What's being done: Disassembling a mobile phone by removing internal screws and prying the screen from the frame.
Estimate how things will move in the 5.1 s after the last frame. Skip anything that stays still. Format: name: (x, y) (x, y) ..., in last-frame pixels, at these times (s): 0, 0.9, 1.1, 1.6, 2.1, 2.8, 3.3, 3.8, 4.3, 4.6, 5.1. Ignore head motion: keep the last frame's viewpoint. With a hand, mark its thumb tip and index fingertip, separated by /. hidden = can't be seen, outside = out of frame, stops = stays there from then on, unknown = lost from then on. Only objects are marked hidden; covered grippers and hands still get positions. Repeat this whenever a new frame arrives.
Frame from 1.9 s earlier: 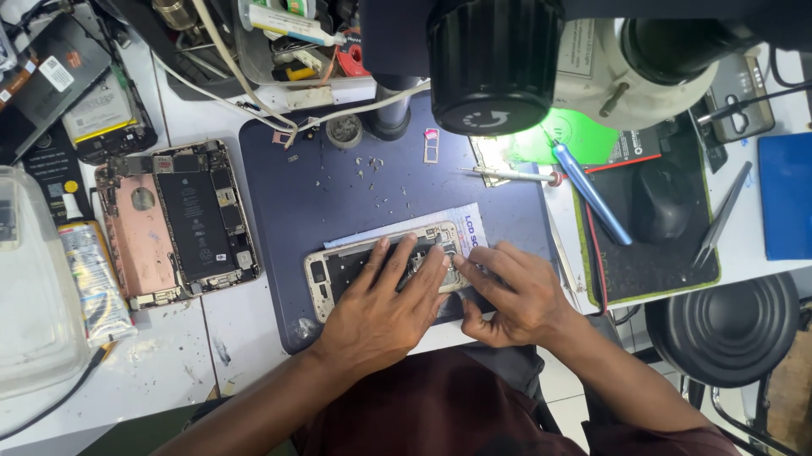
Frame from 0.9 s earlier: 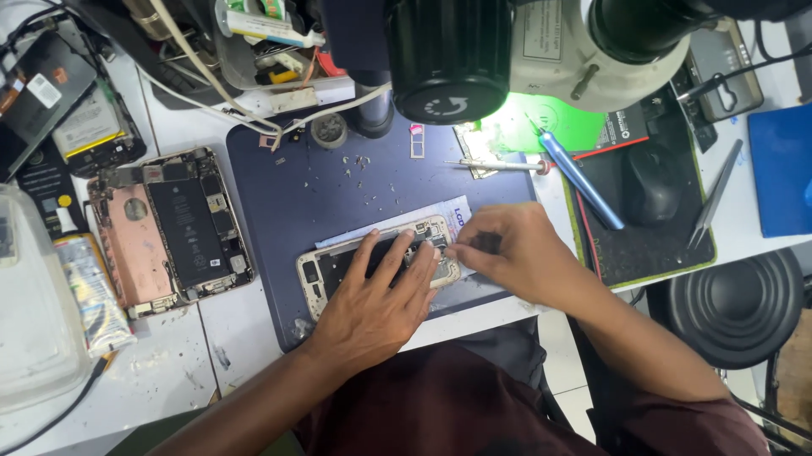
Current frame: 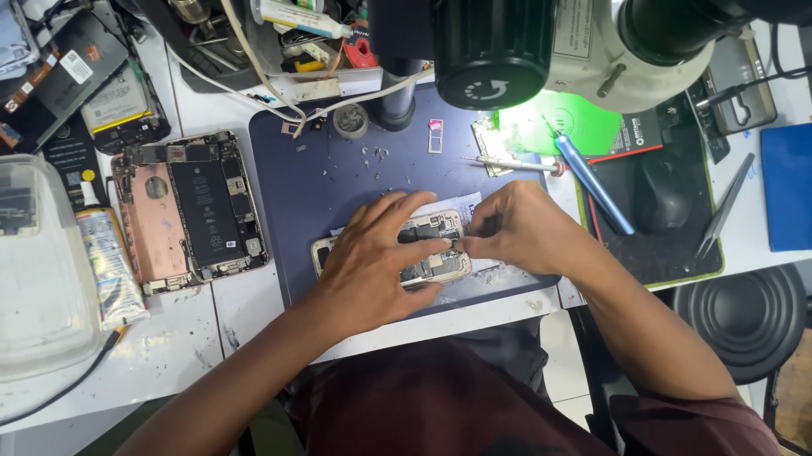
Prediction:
silver precision screwdriver: (518, 165) (518, 165) (518, 164) (556, 180) (546, 205) (441, 177) (441, 176) (534, 242) (504, 247) stops
left hand: (433, 284)/(440, 251) (448, 284)/(448, 245) (450, 287)/(448, 243) (443, 283)/(445, 242) (440, 282)/(444, 241) (438, 279)/(445, 243) (435, 277)/(443, 243) (441, 285)/(442, 243) stops
right hand: (463, 245)/(474, 247) (523, 193)/(526, 194) (555, 176)/(566, 163) (552, 180)/(561, 183) (534, 217)/(573, 192) (424, 181)/(454, 168) (424, 177)/(456, 162) (522, 254)/(564, 236) (492, 254)/(526, 248) stops

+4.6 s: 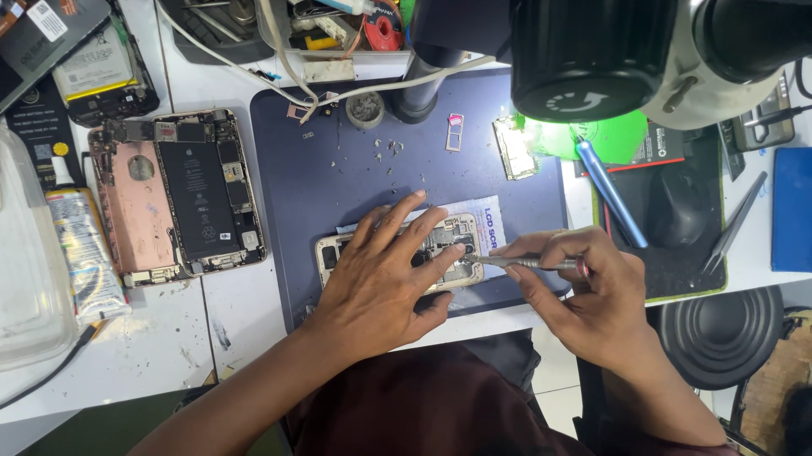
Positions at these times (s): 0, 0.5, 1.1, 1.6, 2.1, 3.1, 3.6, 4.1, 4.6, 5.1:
silver precision screwdriver: (527, 262) (526, 264) (494, 271) (467, 268) (463, 264) (562, 223) (558, 215) (524, 192) (452, 186) (499, 185)
left hand: (449, 297)/(457, 249) (447, 297)/(458, 248) (447, 298)/(458, 250) (446, 299)/(456, 251) (445, 297)/(454, 250) (446, 295)/(457, 251) (455, 298)/(467, 247) (454, 301)/(468, 249) (472, 314)/(462, 249) (472, 313)/(467, 248)
right hand: (513, 271)/(551, 268) (510, 271)/(548, 271) (502, 289)/(508, 291) (457, 289)/(480, 266) (474, 277)/(450, 229) (555, 223)/(573, 225) (552, 206)/(583, 198) (508, 199)/(545, 175) (433, 190)/(466, 176) (477, 188)/(515, 176)

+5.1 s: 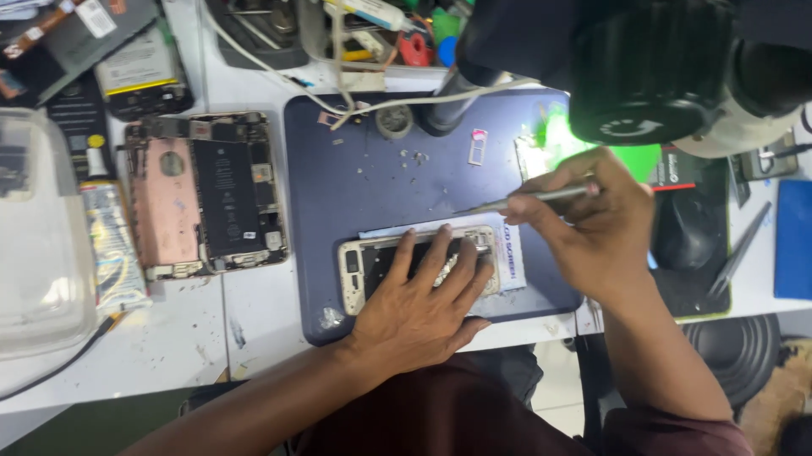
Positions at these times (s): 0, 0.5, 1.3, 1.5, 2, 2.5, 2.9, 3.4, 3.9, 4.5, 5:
silver precision screwdriver: (530, 199) (568, 236) (566, 240) (568, 241) (565, 240) (556, 245) (520, 244) (523, 246) (528, 248) (516, 222) (532, 220)
right hand: (507, 201)/(546, 192) (558, 228)/(597, 230) (548, 237)/(591, 240) (550, 238)/(590, 241) (548, 238)/(586, 236) (540, 246)/(571, 237) (513, 257)/(521, 227) (538, 244)/(516, 218) (536, 250)/(521, 216) (494, 232)/(522, 215) (508, 219)/(547, 213)

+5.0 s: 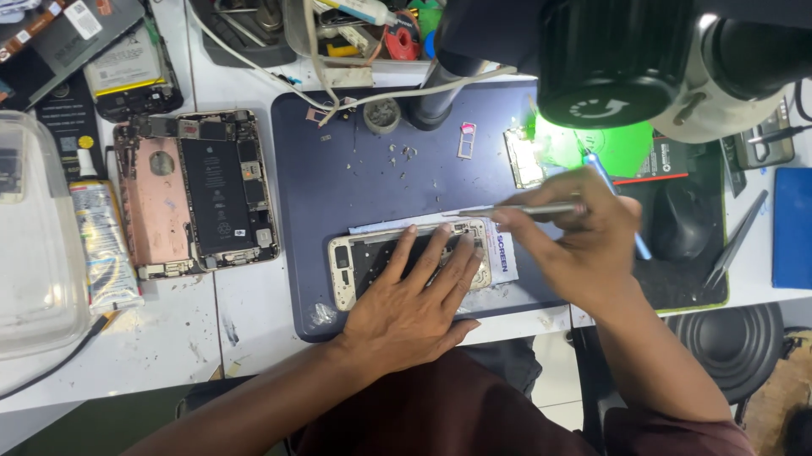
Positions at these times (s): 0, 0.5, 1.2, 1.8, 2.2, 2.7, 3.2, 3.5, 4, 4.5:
silver precision screwdriver: (518, 210) (549, 254) (543, 255) (543, 261) (551, 271) (556, 277) (541, 298) (543, 282) (504, 280) (505, 275)
left hand: (481, 323)/(479, 253) (483, 321)/(481, 252) (481, 300)/(479, 252) (476, 274)/(478, 251) (475, 272)/(480, 250) (474, 272)/(480, 252) (476, 275)/(482, 251) (495, 290)/(479, 249) (490, 287)/(479, 248) (487, 289)/(479, 250)
right hand: (494, 210)/(532, 203) (540, 246)/(570, 248) (535, 250)/(567, 248) (537, 255)/(571, 255) (540, 265)/(577, 268) (543, 273)/(578, 280) (530, 310)/(572, 310) (537, 297)/(562, 290) (509, 298)/(515, 282) (526, 281)/(501, 250)

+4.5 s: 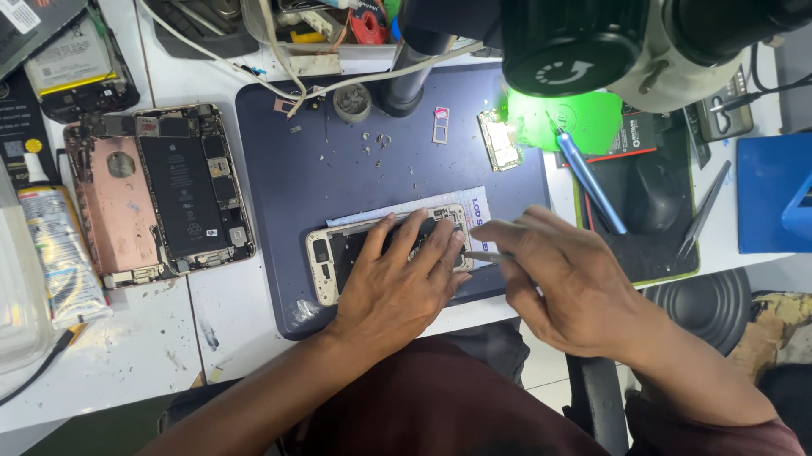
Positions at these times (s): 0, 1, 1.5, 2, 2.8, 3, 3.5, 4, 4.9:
gold phone frame: (390, 253) (385, 251) (384, 247) (409, 261) (404, 252) (403, 242) (435, 240) (445, 237) (421, 243)
silver precision screwdriver: (486, 256) (476, 255) (545, 172) (561, 158) stops
left hand: (469, 272)/(459, 233) (472, 274)/(461, 234) (446, 281)/(437, 218) (478, 293)/(435, 221) (438, 288)/(423, 186) (444, 288)/(431, 178) (457, 281)/(442, 211) (445, 291)/(424, 222) unknown
right hand: (506, 260)/(480, 230) (494, 260)/(485, 221) (566, 190)/(562, 183) (490, 309)/(487, 248) (531, 249)/(508, 212) (522, 226)/(517, 207) (479, 236)/(486, 200) (475, 236)/(475, 202) (515, 241)/(518, 192)

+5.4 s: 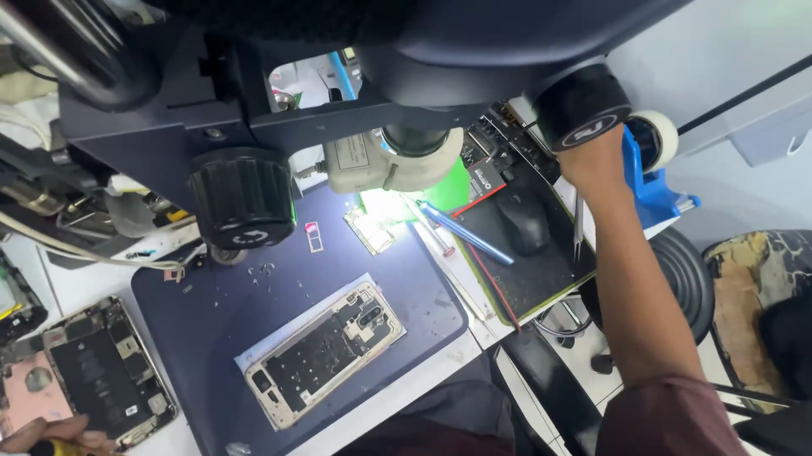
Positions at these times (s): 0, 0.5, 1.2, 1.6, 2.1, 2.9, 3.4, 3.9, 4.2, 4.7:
T-7000 glue tube: hidden hidden (265, 400) (252, 385) (262, 438) (171, 414) (9, 442) stops
black phone screen panel: hidden hidden (470, 241) (357, 343) (329, 347) (329, 347) (329, 347) (336, 346) (279, 325) (284, 351)
blue-handled pry tool: (466, 233) (466, 233) (466, 233) (466, 233) (466, 233) (466, 233) (462, 229) (441, 269) (400, 300) (381, 297)
right hand: (544, 116)/(561, 118) (534, 115)/(552, 107) (485, 249)/(486, 251) (390, 368)/(384, 364) outside/(307, 395) (376, 367)/(361, 320) (470, 242)/(481, 232) (440, 280)/(440, 285) (405, 315)/(408, 317) (356, 341)/(381, 330)

